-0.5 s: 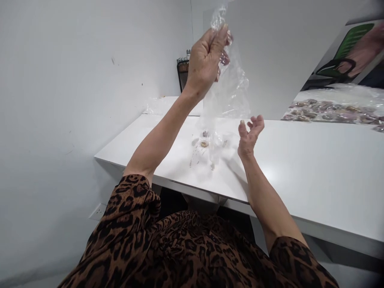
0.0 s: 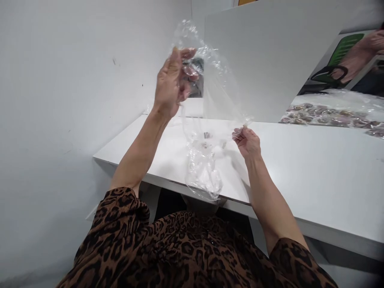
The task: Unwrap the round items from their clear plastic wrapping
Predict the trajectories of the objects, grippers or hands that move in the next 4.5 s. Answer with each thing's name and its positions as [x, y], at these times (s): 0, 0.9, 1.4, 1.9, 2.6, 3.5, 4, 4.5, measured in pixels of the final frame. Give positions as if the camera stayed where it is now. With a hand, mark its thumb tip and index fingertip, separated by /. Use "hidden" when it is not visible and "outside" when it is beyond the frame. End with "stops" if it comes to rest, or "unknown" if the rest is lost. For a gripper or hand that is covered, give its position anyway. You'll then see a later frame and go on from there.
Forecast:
clear plastic wrap: [209, 112] [184, 123] [171, 114] [163, 109] stops
tan round item: [206, 146] [206, 146] [206, 146] [206, 146] [206, 146] [228, 159] hidden hidden
mauve round item: [207, 135] [207, 135] [207, 135] [207, 135] [197, 124] [227, 153] hidden hidden
left hand: [175, 45]/[193, 53] [173, 79]/[175, 86] unknown
right hand: [242, 124]/[242, 130] [245, 136]/[251, 133] [237, 143]/[242, 141] [232, 143]/[235, 142] [229, 143]/[233, 142] [227, 150]/[232, 155] unknown

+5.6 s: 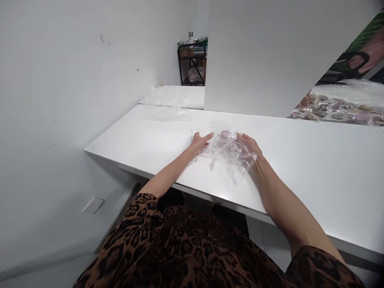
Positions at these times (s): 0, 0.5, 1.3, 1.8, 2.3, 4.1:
clear plastic wrap: [229, 150] [227, 156] [215, 128] [223, 96] [229, 105] [158, 96]
pair of pink and tan round items: [228, 137] [232, 146] [227, 148] [217, 155] stops
left hand: [213, 133]/[200, 132] [213, 132]/[212, 130] [199, 89]/[209, 85] [208, 36]/[230, 14] [219, 49]/[244, 37] [162, 89]/[152, 86]
right hand: [232, 133]/[238, 138] [245, 130]/[247, 131] [233, 144]/[237, 140] [241, 131]/[244, 132] [230, 138]/[228, 125] [231, 138]/[232, 139]

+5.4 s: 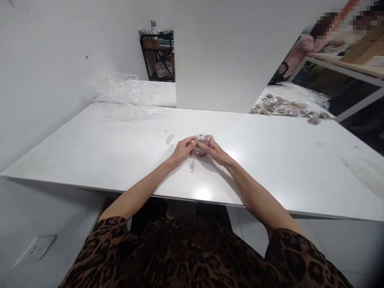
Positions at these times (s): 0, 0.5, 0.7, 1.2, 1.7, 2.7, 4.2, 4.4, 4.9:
pair of pink and tan round items: [202, 145] [235, 149] hidden hidden hidden hidden hidden hidden hidden
clear plastic wrap: hidden hidden hidden hidden hidden hidden [201, 131] [205, 130] [196, 149]
pair of pink and tan round items: hidden hidden hidden hidden hidden hidden [206, 136] [210, 134] [196, 144]
left hand: [200, 142]/[200, 139] [195, 144]/[196, 137] [195, 145]/[198, 138] [193, 145]/[197, 140] [182, 134]/[182, 140] [178, 125]/[178, 115] [177, 135]/[169, 124] [152, 134]/[147, 125] [192, 131]/[187, 126]
right hand: [199, 144]/[200, 140] [230, 145]/[234, 146] unknown

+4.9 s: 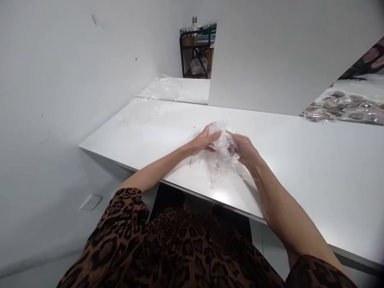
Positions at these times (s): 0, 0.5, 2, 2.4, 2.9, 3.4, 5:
clear plastic wrap: [223, 148] [228, 145] [210, 159] [214, 164] [222, 158] [207, 172] [200, 120]
pair of pink and tan round items: [224, 142] [217, 149] [217, 135] [214, 142] [218, 144] [213, 146] [213, 146]
left hand: [221, 129]/[217, 123] [219, 147]/[220, 144] [208, 130]/[205, 129] [215, 137]/[209, 140] [199, 128]/[198, 132] [189, 117]/[191, 122] [209, 56]/[199, 62]
right hand: [226, 130]/[229, 138] [279, 113]/[264, 114] [216, 142]/[222, 136] [208, 150]/[214, 136] [227, 139]/[231, 136] [221, 135]/[224, 131] [250, 131]/[254, 131]

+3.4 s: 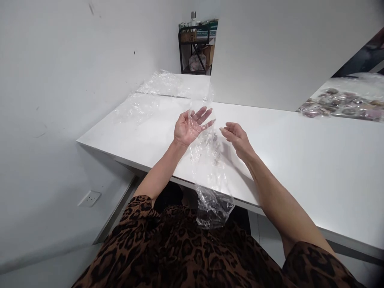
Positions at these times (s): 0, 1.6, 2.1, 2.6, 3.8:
clear plastic wrap: [209, 164] [205, 113] [214, 117] [232, 74] hidden
left hand: [191, 110]/[194, 115] [213, 46]/[203, 52] [211, 17]/outside outside unknown
right hand: [222, 129]/[225, 125] [249, 126]/[254, 126] [246, 127]/[250, 125] [257, 111]/[254, 115] [207, 140]/[217, 141]

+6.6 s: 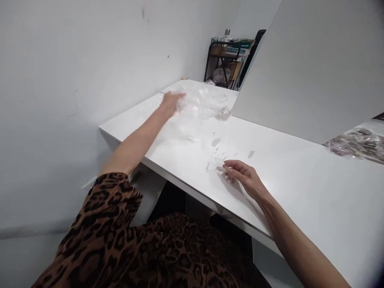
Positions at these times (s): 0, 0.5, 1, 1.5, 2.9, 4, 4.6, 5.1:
clear plastic wrap: [191, 112] [168, 99] stops
clear plastic wrap: [224, 114] [224, 113] [230, 114] [244, 155] [236, 160] [239, 145] [254, 149] [265, 137]
pair of pale round items: [224, 114] [224, 114] [233, 131] [245, 155] [234, 166] [237, 159] [252, 163] [257, 155]
left hand: [191, 102]/[186, 101] [223, 117]/[222, 108] [232, 112]/[233, 111] [245, 138]/[234, 146] [239, 142]/[237, 150] [239, 136]/[238, 129] [286, 114]/[282, 121] [299, 84]/[323, 85]
right hand: [227, 169]/[224, 165] [224, 169]/[220, 170] [229, 165]/[225, 166] [257, 150]/[259, 149] [239, 159]/[245, 160] [263, 146]/[258, 150] [258, 153]/[255, 152] [259, 156]/[262, 157]

